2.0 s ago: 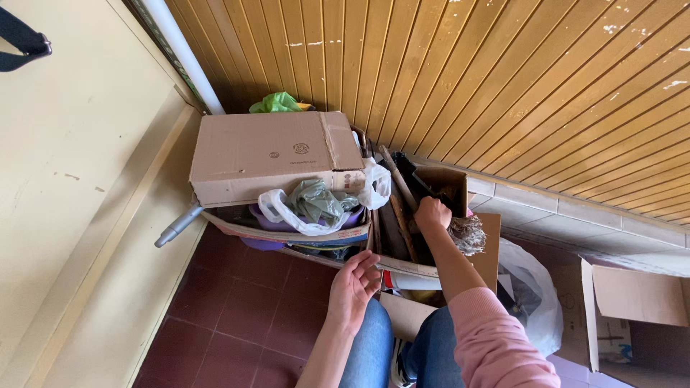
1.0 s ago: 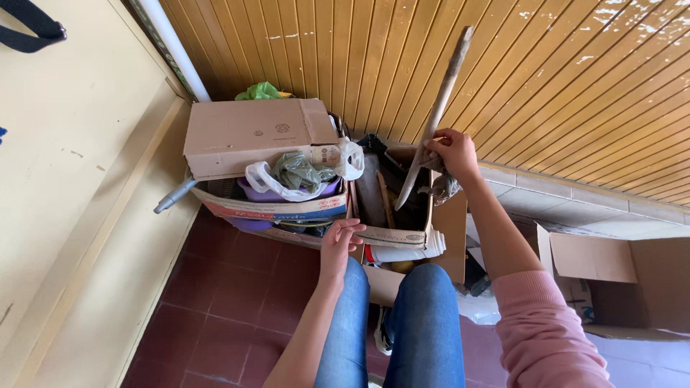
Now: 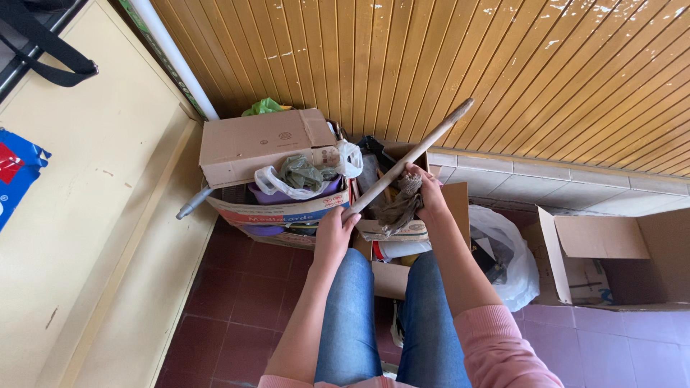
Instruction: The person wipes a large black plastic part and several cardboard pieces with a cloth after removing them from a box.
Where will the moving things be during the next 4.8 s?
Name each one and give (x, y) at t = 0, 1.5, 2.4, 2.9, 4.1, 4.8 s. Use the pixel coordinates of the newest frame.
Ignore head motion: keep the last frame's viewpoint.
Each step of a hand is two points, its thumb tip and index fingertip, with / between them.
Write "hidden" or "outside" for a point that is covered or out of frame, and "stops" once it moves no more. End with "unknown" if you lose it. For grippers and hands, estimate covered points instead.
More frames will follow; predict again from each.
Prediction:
long round wooden stick: (409, 160) (425, 159) (413, 158) (435, 147) (428, 171) (400, 179)
frayed brown cloth: (399, 205) (431, 198) (443, 217) (448, 218) (432, 166) (432, 148)
left hand: (360, 214)/(348, 216) (359, 208)/(352, 199) (360, 219)/(345, 216) (375, 214)/(378, 231) (378, 230)/(365, 229) (351, 245)/(333, 241)
right hand: (406, 162)/(403, 166) (437, 154)/(431, 158) (447, 167)/(439, 163) (438, 189)/(442, 181) (431, 171)/(420, 164) (441, 143)/(426, 136)

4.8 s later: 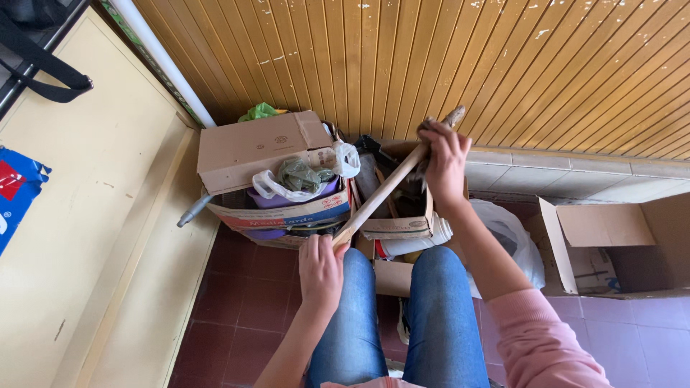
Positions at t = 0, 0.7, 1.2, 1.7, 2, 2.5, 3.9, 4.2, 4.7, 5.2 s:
long round wooden stick: (397, 178) (412, 150) (404, 144) (427, 155) (421, 164) (429, 179) (338, 160) (344, 165) (304, 157) (343, 129)
frayed brown cloth: (427, 145) (440, 166) (453, 147) (473, 150) (483, 127) (473, 151) (424, 198) (433, 199) (468, 208) (432, 216)
left hand: (350, 246)/(333, 242) (347, 230)/(341, 232) (340, 229)/(336, 227) (359, 231)/(352, 230) (353, 234)/(343, 233) (351, 236)/(350, 248) (325, 146)/(326, 143) (329, 150)/(331, 146) (298, 143)/(295, 141) (358, 121)/(347, 118)
right hand: (436, 140)/(421, 134) (465, 133)/(457, 139) (494, 120)/(487, 131) (479, 141)/(466, 126) (481, 117)/(478, 105) (480, 131)/(478, 132) (417, 206)/(429, 183) (421, 208)/(433, 188) (456, 196)/(467, 181) (419, 208)/(419, 179)

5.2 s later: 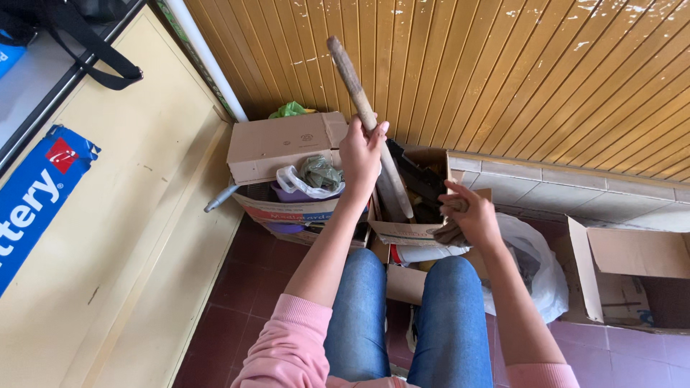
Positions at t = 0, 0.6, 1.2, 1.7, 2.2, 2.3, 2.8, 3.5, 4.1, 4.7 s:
long round wooden stick: (370, 127) (403, 117) (606, 192) (651, 310) (640, 308) (643, 313) (635, 319) hidden hidden (622, 318)
frayed brown cloth: (453, 221) (459, 234) (583, 331) (595, 343) (595, 311) (591, 308) (579, 310) (652, 299) (608, 275) (437, 204)
left hand: (385, 120)/(374, 117) (417, 111)/(398, 103) (459, 215)/(463, 212) (473, 230)/(479, 230) (459, 231)/(463, 236) (453, 234)/(457, 237) (426, 234)/(429, 236) (447, 209)/(453, 214) (411, 213)/(419, 213) (369, 202)/(377, 199)
right hand: (439, 212)/(442, 182) (442, 223)/(453, 210) (572, 290)/(575, 290) (617, 321)/(606, 327) (611, 302)/(613, 317) (611, 308)/(611, 321) (608, 326)/(609, 328) (668, 290)/outside (665, 265)/(630, 245) (430, 196)/(434, 182)

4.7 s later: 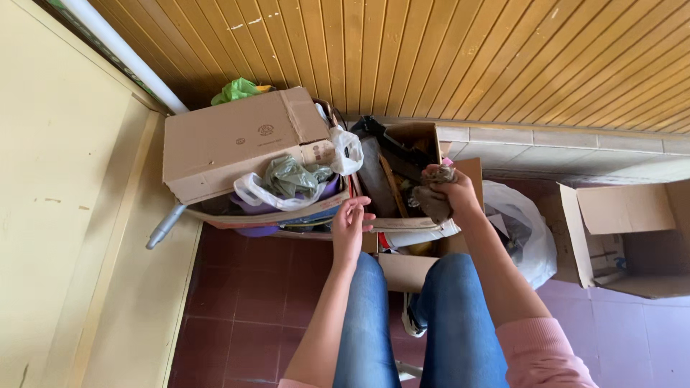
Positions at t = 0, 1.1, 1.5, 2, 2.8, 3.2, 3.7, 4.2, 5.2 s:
frayed brown cloth: (434, 194) (427, 166) (442, 165) (464, 198) (445, 210) (444, 202) (468, 171) (476, 168) (469, 170)
short flat wooden slat: (394, 186) (407, 153) (424, 150) (418, 158) (428, 152) (425, 170) (406, 177) (410, 170) (403, 150)
left hand: (359, 206)/(368, 200) (366, 194)/(371, 189) (400, 179)/(397, 178) (411, 179)/(407, 176) (410, 174)/(406, 171) (408, 185)/(405, 180) (387, 196)/(384, 192) (381, 179)/(385, 175) (371, 169)/(368, 167)
right hand: (426, 186)/(429, 167) (403, 153)/(416, 157) (428, 143)/(438, 153) (446, 163)/(450, 170) (426, 183)/(426, 173) (433, 172)/(433, 167) (455, 135)/(462, 138) (428, 168)/(425, 163) (458, 142)/(464, 137)

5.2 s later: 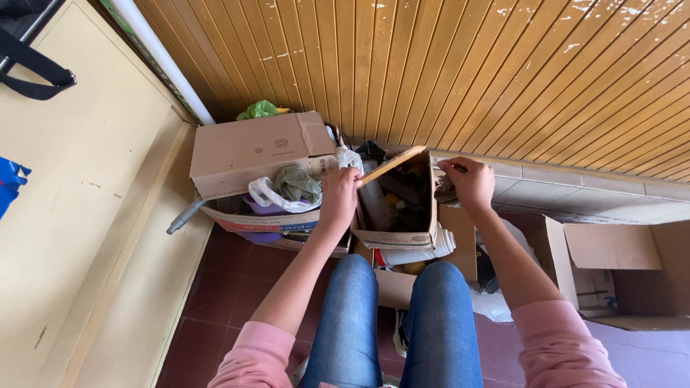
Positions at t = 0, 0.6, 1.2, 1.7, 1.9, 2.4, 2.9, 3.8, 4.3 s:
frayed brown cloth: (447, 190) (434, 201) (463, 170) (428, 208) (413, 230) (409, 214) (435, 220) (421, 206) (425, 196)
short flat wooden slat: (388, 166) (390, 156) (401, 178) (396, 170) (396, 171) (402, 179) (386, 168) (386, 173) (396, 181)
left hand: (361, 181)/(357, 179) (388, 175)/(385, 171) (360, 173)/(391, 198) (387, 207)/(390, 207) (390, 206)/(385, 204) (389, 214)/(388, 214) (377, 207)/(377, 206) (383, 211)/(381, 213) (380, 216)/(379, 218)
right hand: (438, 164)/(444, 161) (415, 178)/(420, 172) (420, 171)/(422, 172) (420, 185)/(428, 181) (394, 206)/(401, 200) (398, 185)/(405, 187) (414, 205)/(431, 171) (407, 178)/(418, 163) (405, 173)/(411, 169)

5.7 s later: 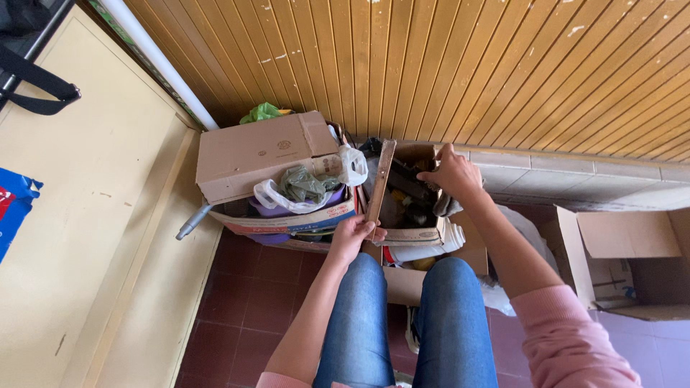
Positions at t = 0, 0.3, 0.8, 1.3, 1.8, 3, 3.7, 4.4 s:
frayed brown cloth: (447, 197) (432, 176) (434, 179) (432, 212) (442, 194) (443, 181) (392, 201) (383, 197)
short flat wooden slat: (381, 183) (392, 183) (403, 203) (388, 189) (381, 203) (388, 195) (396, 171) (391, 166)
left hand: (377, 222)/(383, 219) (388, 222)/(394, 222) (394, 243)/(393, 243) (384, 226)/(391, 228) (379, 243)/(379, 242) (391, 230)/(386, 220) (383, 214)/(382, 199) (378, 211)/(378, 199)
right hand: (418, 176)/(441, 160) (442, 151)/(445, 157) (429, 152)/(443, 148) (418, 183)/(417, 167) (429, 168)/(426, 139) (433, 169)/(443, 152) (398, 191)/(388, 175) (382, 199)/(378, 182)

